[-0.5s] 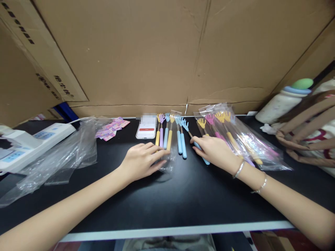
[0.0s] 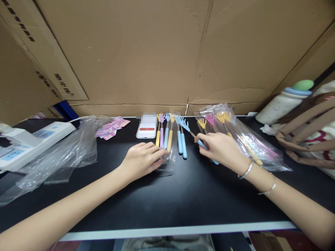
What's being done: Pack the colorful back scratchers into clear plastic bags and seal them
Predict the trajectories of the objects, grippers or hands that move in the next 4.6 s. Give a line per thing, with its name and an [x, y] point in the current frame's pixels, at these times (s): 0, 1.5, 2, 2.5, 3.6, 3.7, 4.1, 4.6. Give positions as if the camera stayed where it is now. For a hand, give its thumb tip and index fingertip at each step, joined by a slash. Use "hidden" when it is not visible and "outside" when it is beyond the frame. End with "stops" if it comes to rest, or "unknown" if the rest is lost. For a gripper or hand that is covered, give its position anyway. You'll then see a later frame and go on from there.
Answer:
light blue back scratcher: [198, 140] [197, 132] [193, 135] [195, 135] [192, 148] [193, 168] [197, 172] [195, 171]
clear plastic bag: [171, 145] [170, 147] [171, 147] [175, 149] [168, 129] [167, 129] [167, 128] [169, 131]
left hand: [164, 158]/[166, 153] [165, 159]/[169, 154] [165, 158]/[172, 155] [169, 161]/[181, 158] [171, 141]/[174, 140] [172, 141]/[173, 141] [168, 139]/[172, 139] [166, 138]/[171, 139]
right hand: [202, 145]/[198, 142] [199, 130]/[190, 135] [192, 137]/[194, 137] [194, 138]/[193, 135] [200, 151]/[189, 154] [199, 169]/[189, 172] [199, 176]/[193, 174] [193, 172]/[190, 169]

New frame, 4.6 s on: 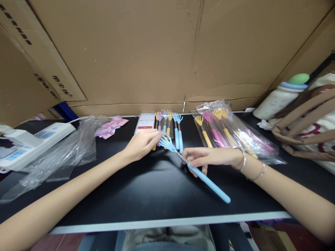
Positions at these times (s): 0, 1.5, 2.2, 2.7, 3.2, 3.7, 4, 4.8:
light blue back scratcher: [191, 166] [195, 178] [195, 180] [195, 179] [193, 175] [189, 174] [186, 174] [183, 178]
left hand: [162, 135]/[168, 136] [166, 154]/[174, 153] [170, 163]/[174, 157] [166, 157]/[172, 157] [162, 143]/[167, 144] [160, 140]/[163, 138] [161, 139]/[163, 136] [157, 142]/[172, 135]
right hand: [188, 167]/[186, 164] [197, 183]/[192, 179] [198, 185]/[192, 180] [198, 185]/[191, 180] [193, 180]/[188, 175] [189, 176]/[186, 171] [184, 175]/[182, 171] [179, 176]/[181, 173]

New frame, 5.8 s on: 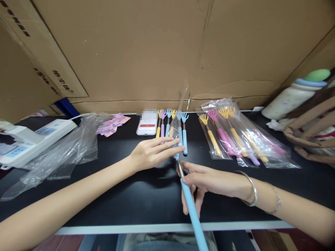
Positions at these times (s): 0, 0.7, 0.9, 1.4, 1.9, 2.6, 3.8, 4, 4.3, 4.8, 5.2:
light blue back scratcher: [184, 181] [182, 181] [180, 178] [181, 172] [183, 164] [184, 153] [173, 142] [174, 141] [164, 136] stops
clear plastic bag: [177, 119] [180, 102] [177, 99] [162, 92] [152, 113] [171, 112] [148, 120] [147, 121] [149, 119] [157, 128] [164, 135]
left hand: [169, 153]/[182, 149] [167, 149]/[178, 146] [168, 150]/[178, 147] [168, 148]/[179, 147] [167, 147]/[179, 147] [164, 139]/[168, 137] [165, 129]/[163, 141] [167, 132]/[166, 144] [159, 124]/[160, 134] [170, 134]/[167, 146] [176, 146]/[173, 155]
right hand: [179, 178]/[179, 176] [178, 172]/[179, 172] [177, 172]/[176, 169] [177, 168]/[176, 165] [180, 161]/[177, 156] [184, 150]/[176, 147] [184, 159]/[185, 149] [184, 155]/[189, 148] [186, 168]/[178, 146] [185, 160]/[187, 143] [183, 171]/[177, 140]

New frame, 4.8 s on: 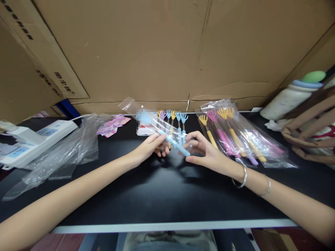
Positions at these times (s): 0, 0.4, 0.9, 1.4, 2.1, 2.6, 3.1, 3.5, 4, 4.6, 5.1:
light blue back scratcher: [164, 135] [165, 137] [170, 138] [173, 135] [175, 134] [178, 135] [179, 136] [178, 137] stops
clear plastic bag: [157, 128] [164, 135] [172, 141] [174, 140] [175, 137] stops
left hand: [170, 134]/[167, 146] [176, 146]/[173, 155] [181, 158]/[174, 168] [184, 161]/[179, 163] [178, 149]/[175, 157] [180, 151]/[175, 156] [179, 163]/[177, 155] [181, 165]/[175, 159] [178, 158]/[166, 154] [176, 156]/[171, 154] [174, 154]/[170, 156]
right hand: [185, 160]/[187, 143] [183, 170]/[177, 141] [181, 168]/[180, 159] [179, 164]/[184, 160] [183, 161]/[178, 149] [186, 152]/[179, 149] [183, 163]/[178, 150] [186, 158]/[179, 154] [184, 157]/[182, 155] [183, 156]/[185, 155] [184, 155]/[189, 159]

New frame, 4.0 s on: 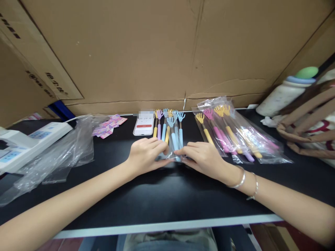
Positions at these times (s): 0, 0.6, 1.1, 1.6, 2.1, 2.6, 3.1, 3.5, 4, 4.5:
left hand: [174, 157]/[163, 153] [172, 155]/[167, 154] [170, 153]/[167, 155] [171, 156]/[168, 158] [172, 159]/[168, 159] [170, 157]/[169, 157] [169, 159]/[165, 156] [169, 158]/[166, 158] [164, 150]/[165, 151] [165, 153]/[167, 154]
right hand: [180, 156]/[178, 154] [180, 155]/[181, 154] [180, 154]/[185, 158] [181, 157]/[187, 161] [181, 157]/[185, 161] [182, 156]/[184, 159] [188, 151]/[189, 153] [185, 154]/[185, 155] [180, 149]/[180, 147] [179, 153]/[181, 145]

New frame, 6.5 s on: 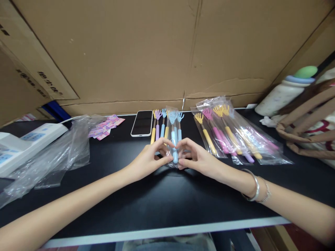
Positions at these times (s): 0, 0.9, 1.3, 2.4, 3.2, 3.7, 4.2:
light blue back scratcher: [174, 136] [176, 136] [176, 136] [172, 128] [166, 126] [171, 127] [176, 125]
clear plastic bag: [174, 135] [176, 139] [176, 136] [172, 124] [163, 115] [170, 110] [177, 111]
left hand: [174, 157]/[174, 148] [142, 117]/[144, 115] [168, 155]/[167, 164] [171, 156]/[168, 155] [170, 155]/[168, 154] [170, 156]/[169, 156] [169, 154]/[167, 149]
right hand: [176, 161]/[178, 149] [177, 160]/[178, 150] [179, 155]/[179, 146] [178, 163]/[176, 152] [178, 157]/[176, 142] [178, 155]/[177, 147] [180, 152]/[180, 144]

